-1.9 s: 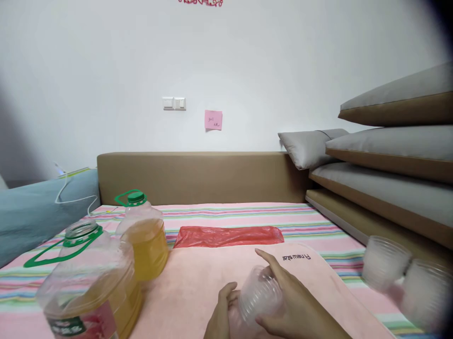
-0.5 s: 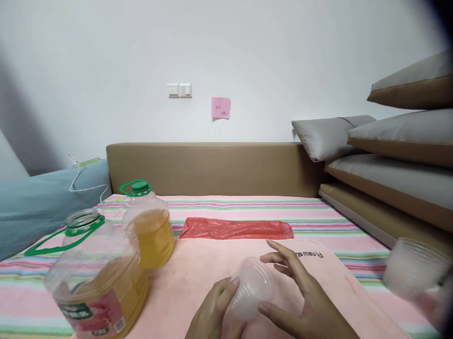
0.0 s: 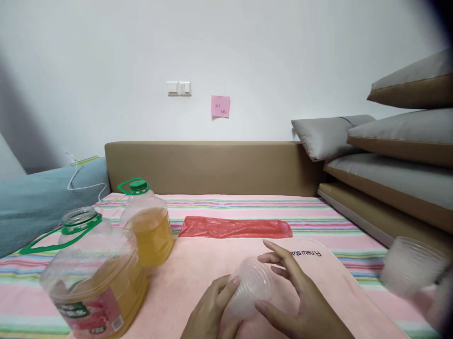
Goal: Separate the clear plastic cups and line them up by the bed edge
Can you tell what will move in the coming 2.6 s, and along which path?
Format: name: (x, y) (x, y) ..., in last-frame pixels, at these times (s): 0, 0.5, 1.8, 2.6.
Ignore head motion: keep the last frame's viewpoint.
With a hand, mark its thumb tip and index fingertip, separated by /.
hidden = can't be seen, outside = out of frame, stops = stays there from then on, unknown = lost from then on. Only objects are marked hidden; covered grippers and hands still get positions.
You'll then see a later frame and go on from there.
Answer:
stack of clear plastic cups: (247, 290) (243, 289) (194, 252) (216, 259)
single clear plastic cup: hidden (266, 269) (242, 298) (235, 294)
left hand: (232, 316)/(238, 281) (228, 313)/(238, 280) (199, 279)/(170, 250) (208, 287)/(174, 259)
right hand: (261, 296)/(265, 245) (269, 277)/(277, 240) (244, 315)/(244, 262) (219, 296)/(221, 249)

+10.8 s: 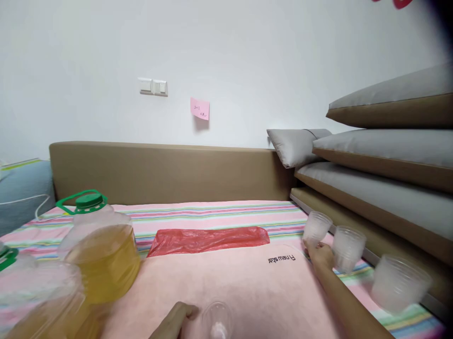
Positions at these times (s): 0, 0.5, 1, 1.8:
single clear plastic cup: (218, 322) (218, 322) (218, 322) (238, 322)
left hand: (219, 308)/(211, 298) (229, 292)/(219, 282) outside/(194, 335) outside
right hand: (306, 238)/(314, 243) (301, 242)/(310, 247) (261, 289)/(261, 263) outside/(237, 314)

